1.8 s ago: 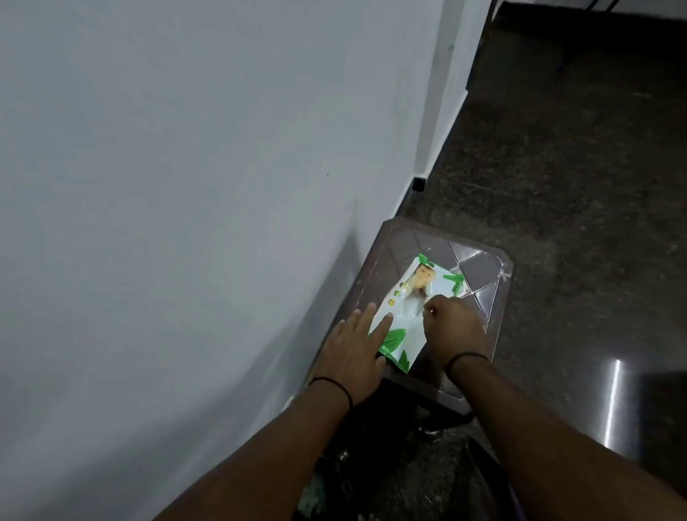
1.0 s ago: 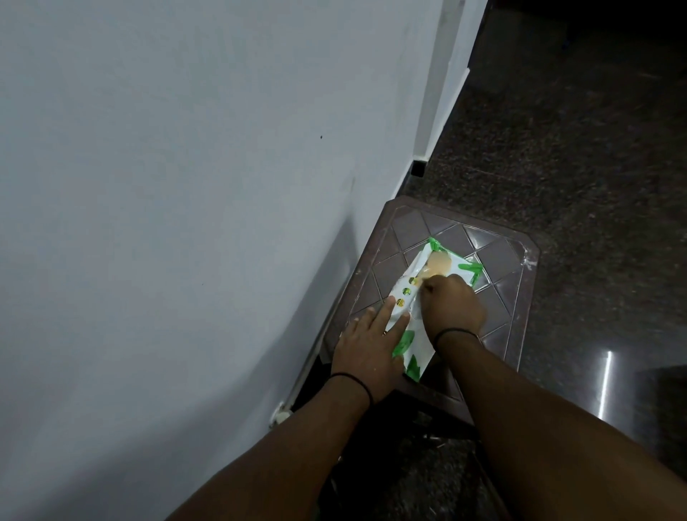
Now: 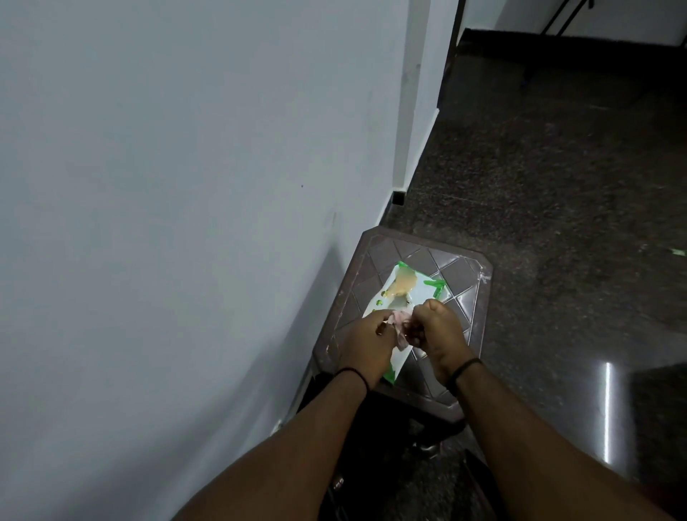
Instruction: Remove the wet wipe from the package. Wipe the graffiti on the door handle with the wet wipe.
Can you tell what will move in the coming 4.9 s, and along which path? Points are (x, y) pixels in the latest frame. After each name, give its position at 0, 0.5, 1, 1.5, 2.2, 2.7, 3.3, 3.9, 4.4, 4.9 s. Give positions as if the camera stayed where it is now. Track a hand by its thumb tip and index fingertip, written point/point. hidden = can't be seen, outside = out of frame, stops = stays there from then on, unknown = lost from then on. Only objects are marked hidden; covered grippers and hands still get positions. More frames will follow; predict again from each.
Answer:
crumpled pale pink wet wipe: (401, 323) (303, 256) hidden hidden hidden hidden hidden hidden hidden hidden
left hand: (389, 325)/(401, 320) (289, 260)/(297, 254) unknown
right hand: (413, 317)/(422, 319) (325, 257)/(311, 242) unknown

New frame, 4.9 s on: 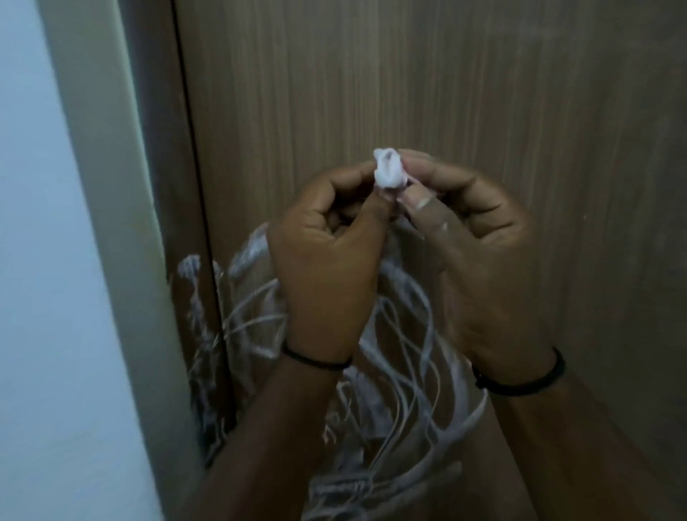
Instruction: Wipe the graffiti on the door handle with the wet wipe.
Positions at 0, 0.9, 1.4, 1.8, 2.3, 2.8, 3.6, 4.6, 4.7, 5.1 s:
crumpled pale pink wet wipe: (391, 174) (346, 422) (271, 424) (265, 417) (262, 414) (262, 413) (291, 414) (292, 431) (295, 444) (291, 447)
left hand: (385, 182)/(373, 166) (327, 424)/(340, 392) (246, 425)/(257, 408) (221, 425)/(244, 408) (224, 432)/(244, 395) (232, 433)/(251, 396) (219, 442)/(222, 394) (225, 442)/(234, 405) stops
right hand: (412, 196)/(403, 167) (354, 413)/(345, 411) (278, 425)/(262, 410) (277, 411)/(274, 425) (273, 418)/(264, 421) (266, 428)/(265, 422) (297, 420)/(297, 415) (299, 432)/(301, 432) (310, 443)/(311, 425) (297, 444)/(308, 437)

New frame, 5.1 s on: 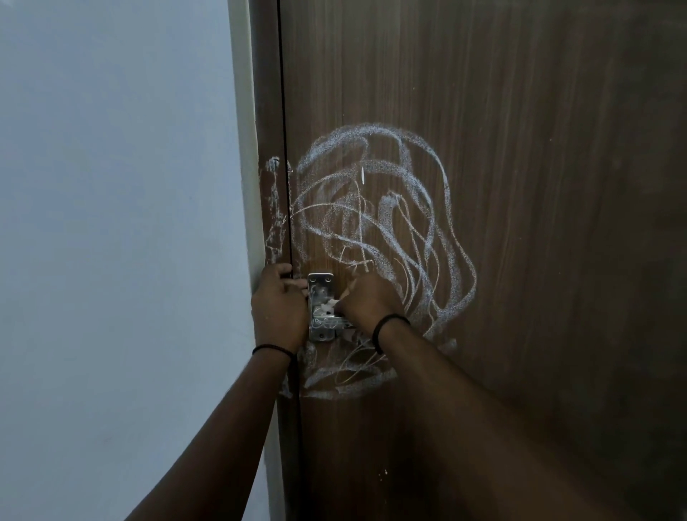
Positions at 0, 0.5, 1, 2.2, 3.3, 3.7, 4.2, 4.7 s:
crumpled pale pink wet wipe: (330, 308) (331, 286) (329, 310) (333, 281) (339, 306) (341, 311) (338, 316) (340, 310)
left hand: (287, 289)/(292, 269) (290, 287)/(292, 270) (297, 285)/(295, 270) (296, 282)/(300, 269) (298, 287)/(302, 274) (299, 290)/(304, 275) (298, 289)/(301, 273) (300, 287)/(305, 279)
right hand: (334, 306)/(341, 304) (333, 285)/(336, 294) (337, 304)/(340, 307) (338, 277)/(333, 283) (358, 297)/(342, 308) (386, 319)/(346, 314) (335, 329)/(334, 348) (337, 325)/(336, 346)

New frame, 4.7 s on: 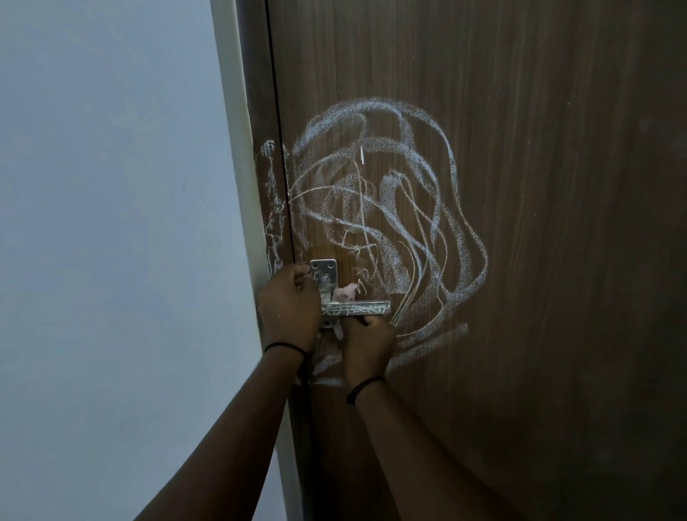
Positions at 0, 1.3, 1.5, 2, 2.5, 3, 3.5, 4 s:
crumpled pale pink wet wipe: (345, 297) (334, 337) (327, 336) (320, 331) (316, 324) (307, 293) (311, 254) (315, 251)
left hand: (302, 274)/(307, 266) (294, 251)/(316, 281) (297, 271)/(310, 294) (306, 344)/(325, 352) (309, 326)/(306, 314) (307, 301)/(313, 294) (309, 255)/(321, 258) (308, 248)/(314, 252)
right hand: (342, 311)/(341, 332) (334, 333)/(330, 334) (321, 338)/(320, 335) (331, 338)/(317, 337) (327, 342)/(322, 345) (331, 359)/(322, 356) (333, 351)/(325, 349) (346, 353)/(340, 352)

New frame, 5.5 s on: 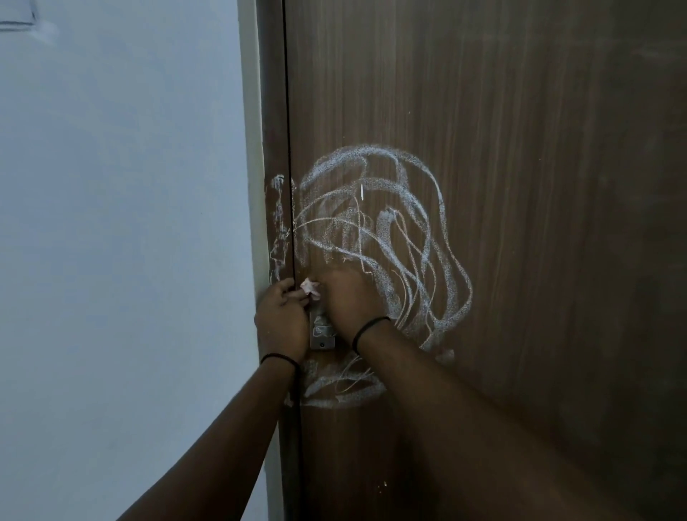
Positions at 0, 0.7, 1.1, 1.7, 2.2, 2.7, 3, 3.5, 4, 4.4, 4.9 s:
crumpled pale pink wet wipe: (310, 289) (313, 296) (309, 292) (334, 288) (312, 318) (331, 317) (324, 320) (344, 329) (333, 332) (328, 342) (334, 337)
left hand: (298, 297)/(293, 279) (293, 298)/(294, 280) (296, 297)/(289, 280) (290, 300)/(290, 282) (289, 306)/(291, 287) (292, 303)/(294, 285) (291, 304)/(293, 287) (294, 298)/(295, 282) (299, 300)/(299, 285) (306, 294)/(309, 290) (309, 293)/(310, 290)
right hand: (324, 285)/(316, 286) (320, 301)/(322, 303) (313, 297)/(315, 303) (335, 287)/(338, 291) (323, 316)/(315, 315) (341, 313)/(333, 316) (329, 322)/(331, 330) (347, 323)/(347, 329) (340, 323)/(340, 329) (339, 318)/(345, 332) (349, 317)/(344, 326)

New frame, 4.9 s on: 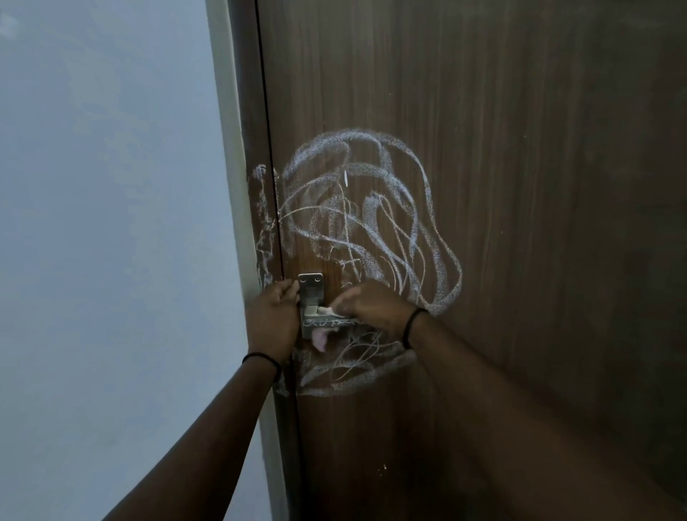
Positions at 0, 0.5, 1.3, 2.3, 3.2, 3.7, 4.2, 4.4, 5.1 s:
crumpled pale pink wet wipe: (324, 325) (339, 311) (341, 321) (321, 375) (303, 316) (305, 316) (306, 325) (323, 340) (373, 313)
left hand: (296, 283)/(298, 280) (297, 282)/(302, 279) (295, 283)/(296, 279) (293, 340)/(302, 324) (298, 311)/(303, 302) (305, 303)/(306, 311) (305, 330)/(309, 323) (317, 348)/(324, 343) (288, 317)/(293, 306)
right hand: (338, 305)/(334, 314) (344, 302)/(345, 302) (350, 304)/(349, 305) (324, 367)/(323, 369) (340, 385)/(327, 386) (336, 388)/(327, 390) (332, 394)/(322, 399) (355, 376)/(344, 370) (373, 314)/(371, 300)

